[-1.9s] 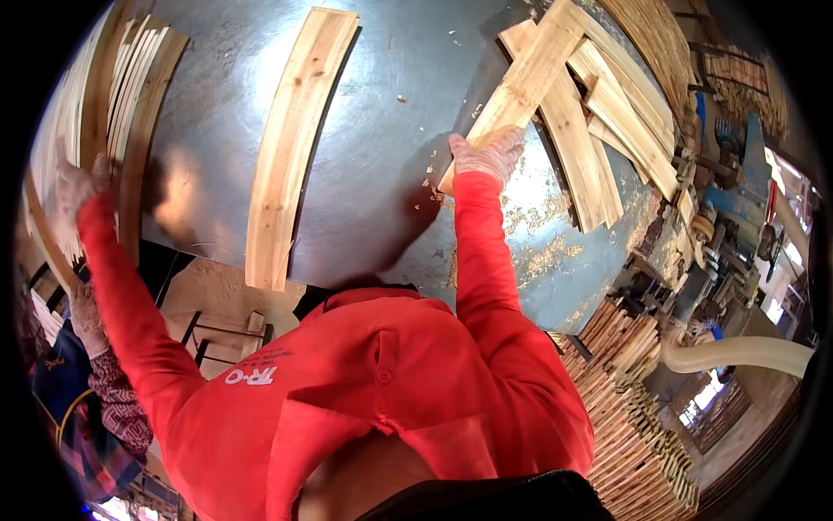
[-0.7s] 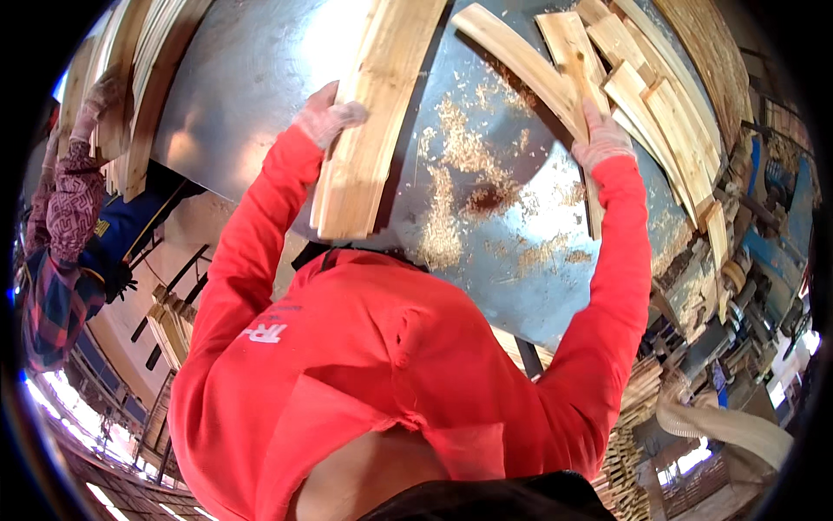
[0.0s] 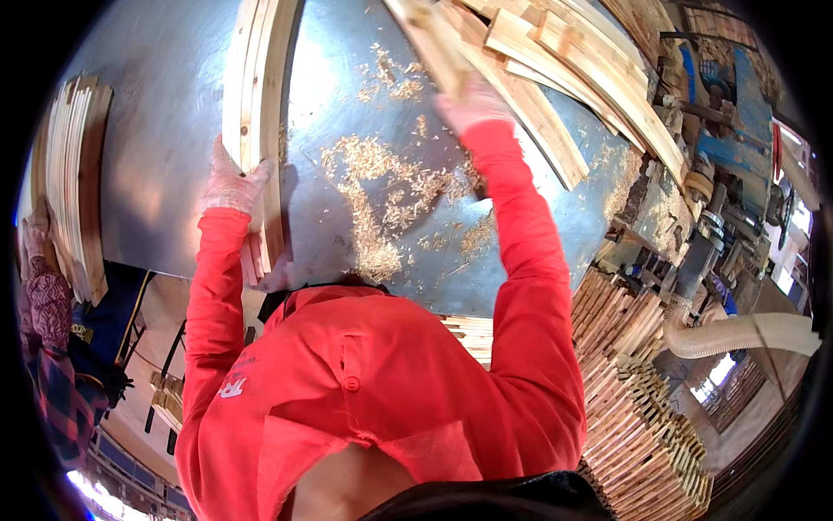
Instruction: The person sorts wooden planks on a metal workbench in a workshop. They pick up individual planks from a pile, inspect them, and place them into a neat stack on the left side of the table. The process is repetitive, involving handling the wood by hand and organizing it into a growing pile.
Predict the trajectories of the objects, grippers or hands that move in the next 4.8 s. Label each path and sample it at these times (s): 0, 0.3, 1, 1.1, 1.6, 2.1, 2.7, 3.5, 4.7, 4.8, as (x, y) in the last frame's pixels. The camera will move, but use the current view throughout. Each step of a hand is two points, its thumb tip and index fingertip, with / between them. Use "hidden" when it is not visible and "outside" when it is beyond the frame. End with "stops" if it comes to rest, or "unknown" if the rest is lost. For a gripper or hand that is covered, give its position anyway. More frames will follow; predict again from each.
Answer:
bundle of wooden planks: (255, 124) (254, 103) (246, 113) (251, 98) (248, 116) (243, 115) (210, 153) (169, 155) (88, 195) (84, 205)
pale wooden plank: hidden hidden (422, 107) (324, 114) hidden hidden hidden hidden hidden hidden
pale wooden plank: (531, 107) (531, 107) (531, 107) (531, 107) (468, 81) hidden hidden hidden hidden hidden
left hand: (267, 163)/(216, 136) (267, 171)/(214, 135) (254, 172)/(197, 144) (264, 170)/(203, 138) (265, 179)/(212, 142) (276, 195)/(216, 156) (193, 181)/(217, 153) (155, 206)/(184, 182) (127, 242)/(97, 232) (127, 242)/(94, 242)
right hand: (431, 99)/(463, 80) (308, 100)/(330, 68) (396, 38)/(410, 41) (322, 37)/(337, 44) (470, 139)/(497, 103) (289, 137)/(297, 127) (222, 192)/(243, 129) (205, 199)/(220, 152) (118, 161)/(129, 153) (109, 101)/(121, 76)

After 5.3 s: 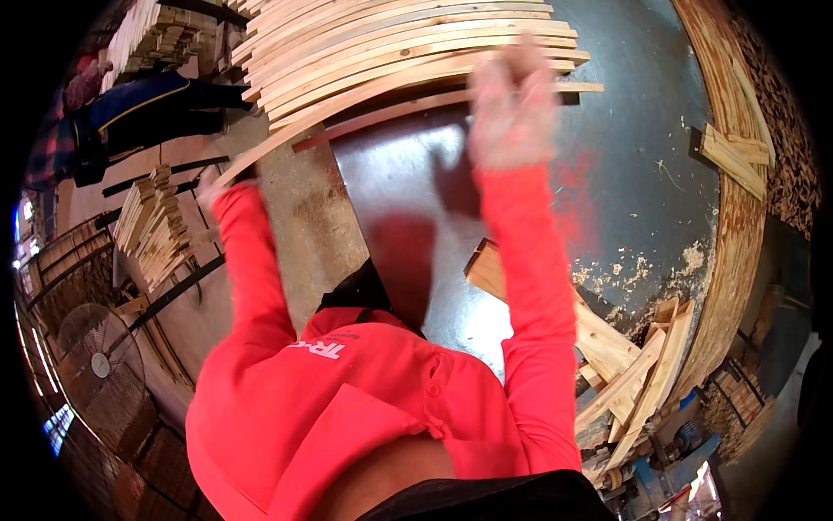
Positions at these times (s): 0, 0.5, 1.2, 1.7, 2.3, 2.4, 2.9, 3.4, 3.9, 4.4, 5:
thin wooden plank: (364, 95) (268, 1) (578, 128) hidden hidden hidden hidden hidden hidden hidden hidden
knotty wooden plank: (586, 332) (586, 332) (589, 348) (586, 319) (586, 319) (586, 319) (586, 319) (586, 319) (586, 319) (554, 245) (534, 356)
bunch of knotty wooden planks: hidden hidden (630, 364) (565, 305) (560, 318) (564, 321) (575, 334) (565, 312) (539, 319) (507, 310) (465, 238)
wide wooden plank: hidden hidden (640, 339) (620, 315) (571, 298) (571, 298) hidden hidden hidden hidden hidden
pale wooden plank: hidden hidden (600, 391) (600, 391) (578, 398) (579, 398) (584, 340) hidden hidden hidden hidden
pale wooden plank: hidden hidden hidden hidden hidden hidden hidden (636, 326) (543, 323) hidden hidden
pale wooden plank: hidden hidden hidden hidden (600, 330) (600, 330) (600, 330) (600, 330) (600, 330) (569, 250) (590, 247)
left hand: (206, 167)/(217, 161) outside (542, 362)/(571, 324) (534, 327)/(535, 319) (541, 311)/(543, 304) (542, 314)/(545, 304) (561, 339)/(572, 303) (546, 330)/(552, 285) (559, 309)/(550, 251) (514, 267)/(521, 248) (478, 212)/(472, 167)
right hand: (484, 80)/(533, 46) (428, 115)/(463, 102) (592, 402)/(607, 400) (617, 376)/(654, 355) (599, 402)/(584, 421) (597, 402)/(581, 415) (575, 352)/(572, 346) (618, 384)/(656, 365) (570, 298)/(585, 285) (578, 303)/(605, 248) (545, 345)/(541, 334)

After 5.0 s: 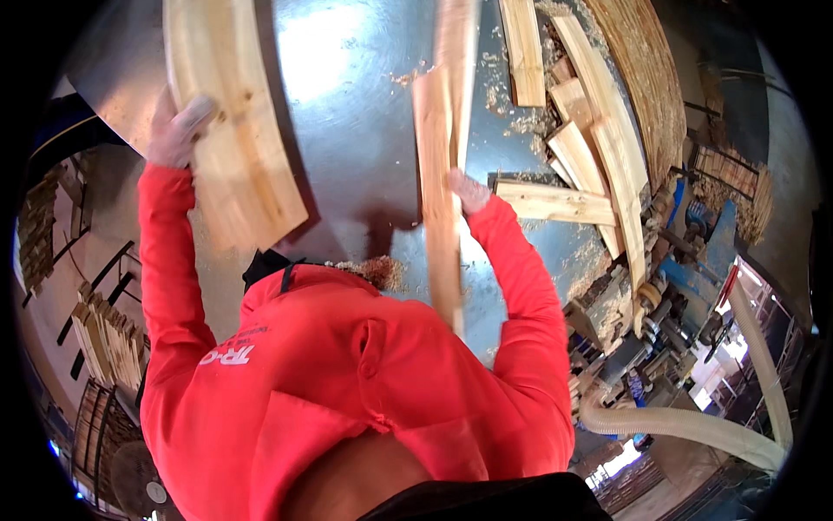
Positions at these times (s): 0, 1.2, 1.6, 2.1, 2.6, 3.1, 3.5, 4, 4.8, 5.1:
knotty wooden plank: (437, 195) (396, 104) (396, 104) (396, 104) (396, 104) (396, 104) (396, 104) (396, 104) (396, 104) (378, 160)
bunch of knotty wooden planks: (228, 117) (291, 58) (284, 32) (249, 44) (211, 63) (246, 64) (212, 47) (180, 101) stops
pale wooden plank: hidden (527, 50) (298, 15) hidden hidden hidden hidden hidden hidden hidden
pale wooden plank: hidden hidden (585, 130) (506, 73) (393, 37) (246, 72) hidden hidden hidden hidden
long wooden plank: (523, 46) (523, 46) (523, 46) (523, 46) (523, 46) (523, 46) (523, 46) (436, 110) (316, 138) (303, 130)
left hand: (215, 88)/(206, 68) (295, 87)/(243, 47) (279, 100)/(232, 53) (222, 107)/(202, 55) (377, 150)/(358, 84) (181, 99)/(169, 93) (169, 121)/(136, 91) (394, 112)/(403, 116) (324, 103)/(313, 95) (317, 92)/(301, 99)
right hand: (442, 177)/(435, 172) (538, 110)/(545, 87) (302, 64)/(328, 55) (498, 111)/(517, 90) (365, 51)/(374, 58) (230, 97)/(254, 75) (264, 86)/(285, 44) (455, 116)/(467, 105) (471, 169)/(526, 156) (366, 182)/(388, 147)

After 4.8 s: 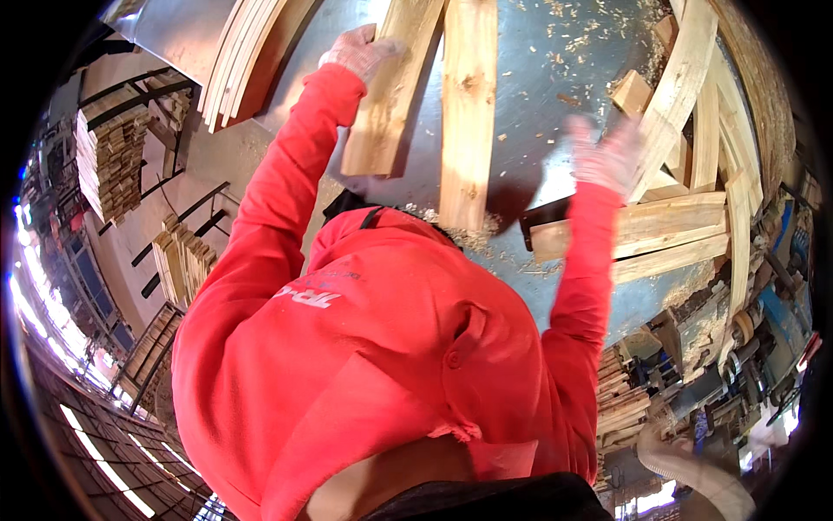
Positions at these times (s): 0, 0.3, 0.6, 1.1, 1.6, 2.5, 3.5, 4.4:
knotty wooden plank: (469, 104) (471, 89) (475, 82) (435, 107) hidden hidden hidden hidden
long wooden plank: (393, 78) (379, 69) (399, 63) (409, 27) (438, 38) outside (191, 23) hidden
pale wooden plank: (674, 98) (674, 98) (674, 98) (674, 98) (644, 116) (539, 38) (539, 38) (521, 3)
wide wooden plank: (631, 224) (631, 224) (631, 224) (631, 224) (631, 224) (543, 129) (416, 40) (205, 17)
pale wooden plank: hidden hidden hidden hidden hidden hidden (638, 70) (598, 41)
left hand: (401, 45)/(391, 39) (390, 33)/(377, 41) (411, 59)/(393, 54) (383, 53)/(370, 48) (397, 81)/(380, 58) (222, 0)/outside (402, 45)/(409, 38) (194, 23)/(185, 14)
right hand: (570, 127)/(632, 122) (451, 128)/(479, 95) (483, 111)/(484, 98) (558, 60)/(545, 43) (623, 192)/(658, 234) (572, 125)/(587, 60) (641, 94)/(652, 98) (493, 66)/(547, 31)

